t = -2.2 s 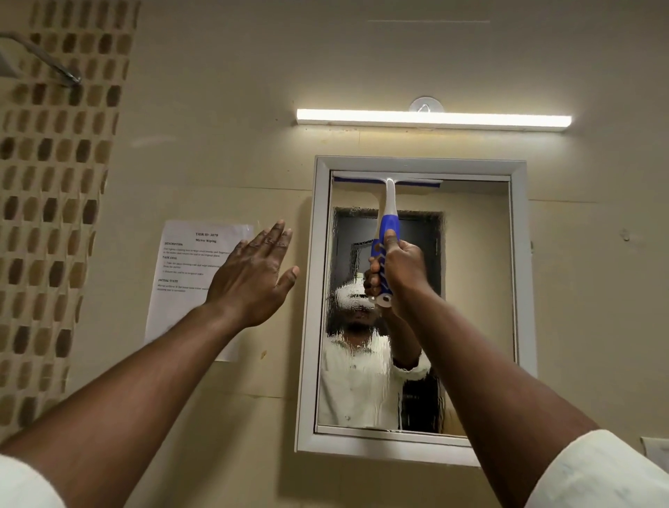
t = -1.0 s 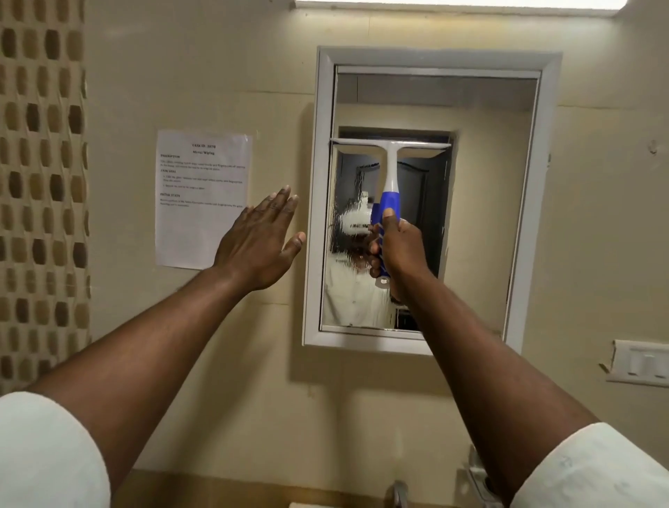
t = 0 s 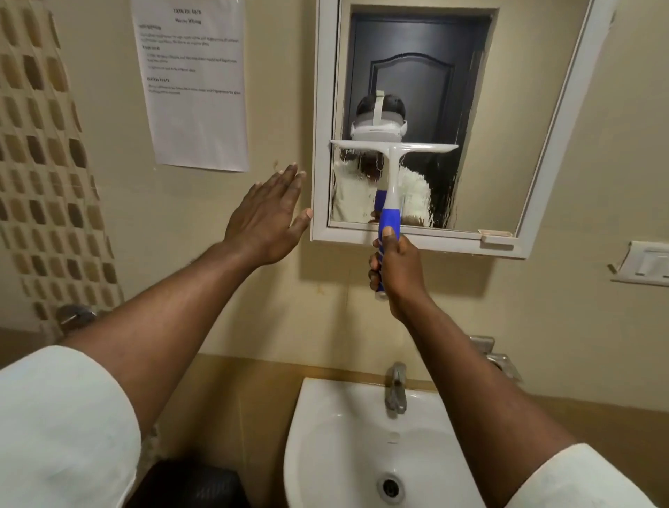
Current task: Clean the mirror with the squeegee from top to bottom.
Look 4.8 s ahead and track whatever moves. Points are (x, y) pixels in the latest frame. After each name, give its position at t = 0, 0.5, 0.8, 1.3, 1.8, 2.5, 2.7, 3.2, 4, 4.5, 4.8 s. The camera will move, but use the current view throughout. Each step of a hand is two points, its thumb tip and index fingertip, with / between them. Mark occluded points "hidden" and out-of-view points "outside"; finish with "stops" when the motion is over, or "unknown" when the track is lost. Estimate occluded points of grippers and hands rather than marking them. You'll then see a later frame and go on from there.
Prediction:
blue and white squeegee: (391, 209) (382, 275) (380, 288) (388, 268) (476, 10) outside outside (480, 36) (457, 176) (450, 260) (448, 287)
left hand: (308, 208)/(301, 168) (304, 249)/(298, 212) (303, 262)/(296, 225) (304, 232)/(297, 194) (346, 69)/(340, 8) (362, 41)/outside (366, 59)/outside (374, 94)/(365, 41) (370, 198)/(366, 153) (372, 255)/(369, 214) (371, 276)/(368, 238)
right hand: (387, 227)/(374, 245) (378, 290)/(366, 310) (376, 304)/(364, 321) (386, 287)/(370, 305) (469, 39)/(443, 66) outside/(462, 18) (485, 3)/(455, 34) (475, 62)/(452, 85) (456, 195)/(437, 207) (450, 276)/(436, 295) (448, 303)/(435, 322)

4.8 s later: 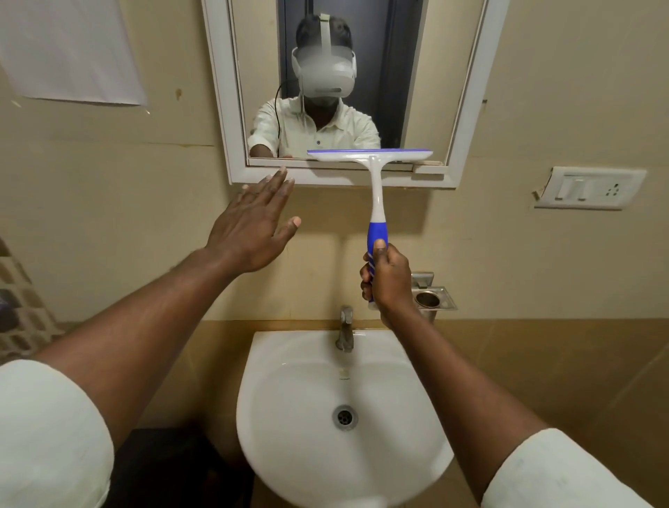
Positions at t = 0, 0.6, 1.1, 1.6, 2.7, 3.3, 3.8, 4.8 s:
blue and white squeegee: (377, 222) (382, 218) outside outside outside outside (432, 13) (405, 190)
left hand: (296, 217)/(290, 175) (297, 190)/(290, 139) outside outside outside (327, 35)/outside (322, 97)/(316, 35) (319, 207)/(314, 160)
right hand: (378, 239)/(367, 259) (382, 235)/(367, 257) outside outside outside outside (427, 42)/(404, 72) (407, 210)/(390, 231)

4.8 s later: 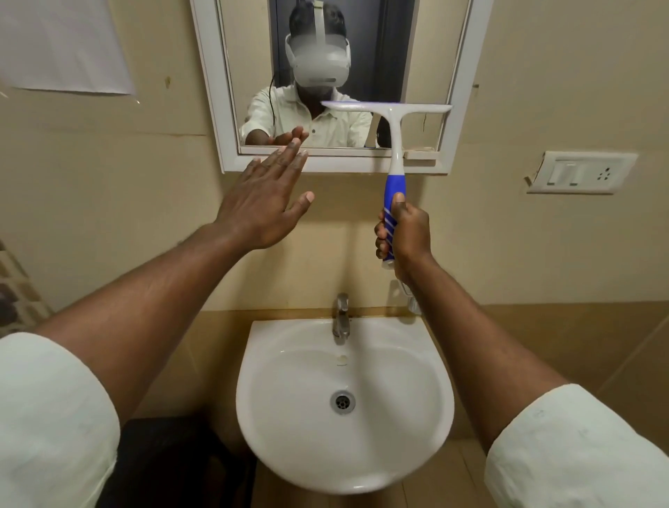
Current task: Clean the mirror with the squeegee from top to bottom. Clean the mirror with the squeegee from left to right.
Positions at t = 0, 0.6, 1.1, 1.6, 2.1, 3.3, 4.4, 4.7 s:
blue and white squeegee: (396, 175) (392, 211) (395, 203) (373, 37) outside outside outside outside
left hand: (310, 192)/(305, 146) (304, 210)/(297, 165) (301, 179)/(293, 128) (248, 52)/outside outside outside outside outside
right hand: (398, 195)/(382, 216) (393, 227)/(378, 251) (399, 220)/(381, 246) (370, 69)/(381, 81) outside outside outside outside

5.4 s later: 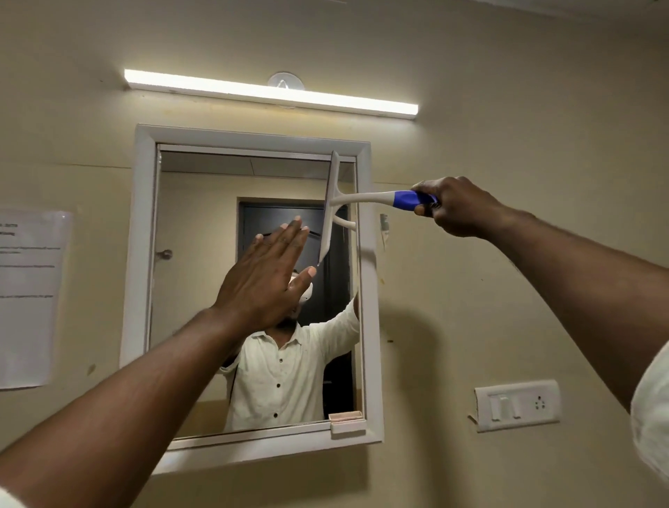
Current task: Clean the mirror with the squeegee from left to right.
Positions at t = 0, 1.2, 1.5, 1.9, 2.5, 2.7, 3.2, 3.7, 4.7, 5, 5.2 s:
blue and white squeegee: (394, 199) (318, 224) (244, 252) (224, 268) (231, 275) (233, 276) (268, 284) (336, 291) (436, 301) (434, 302) (409, 304)
left hand: (312, 268)/(305, 219) (216, 294)/(208, 245) (125, 304)/(115, 251) (101, 314)/(95, 263) (113, 322)/(105, 274) (118, 325)/(109, 274) (165, 325)/(158, 279) (242, 322)/(235, 279) (332, 339)/(323, 298) (330, 341)/(319, 299) (307, 342)/(297, 299)
right hand: (426, 207)/(410, 189) (351, 235)/(333, 212) (273, 264)/(260, 237) (246, 278)/(241, 255) (252, 284)/(246, 261) (254, 286)/(248, 262) (289, 295)/(280, 271) (359, 301)/(346, 280) (461, 311)/(448, 295) (460, 313)/(447, 297) (433, 315)/(422, 298)

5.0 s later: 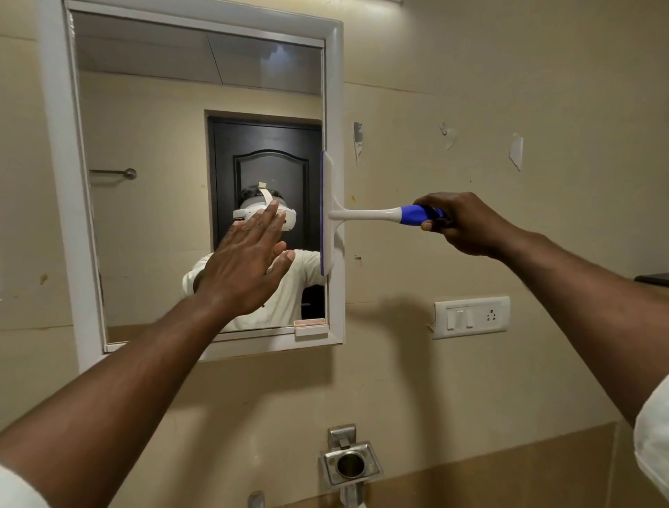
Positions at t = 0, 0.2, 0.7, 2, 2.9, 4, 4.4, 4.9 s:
blue and white squeegee: (401, 215) (376, 216) (256, 230) (202, 280) (324, 278) (402, 272) (402, 272) (385, 266)
left hand: (291, 248)/(281, 206) (267, 248)/(256, 205) (133, 260)/(122, 211) (38, 305)/(28, 254) (174, 288)/(167, 241) (256, 281)/(249, 236) (248, 279)/(240, 230) (203, 275)/(196, 220)
right hand: (426, 225)/(415, 209) (399, 226)/(389, 210) (277, 243)/(268, 219) (224, 295)/(214, 271) (345, 289)/(336, 267) (427, 280)/(414, 261) (428, 280)/(415, 262) (413, 272)/(400, 254)

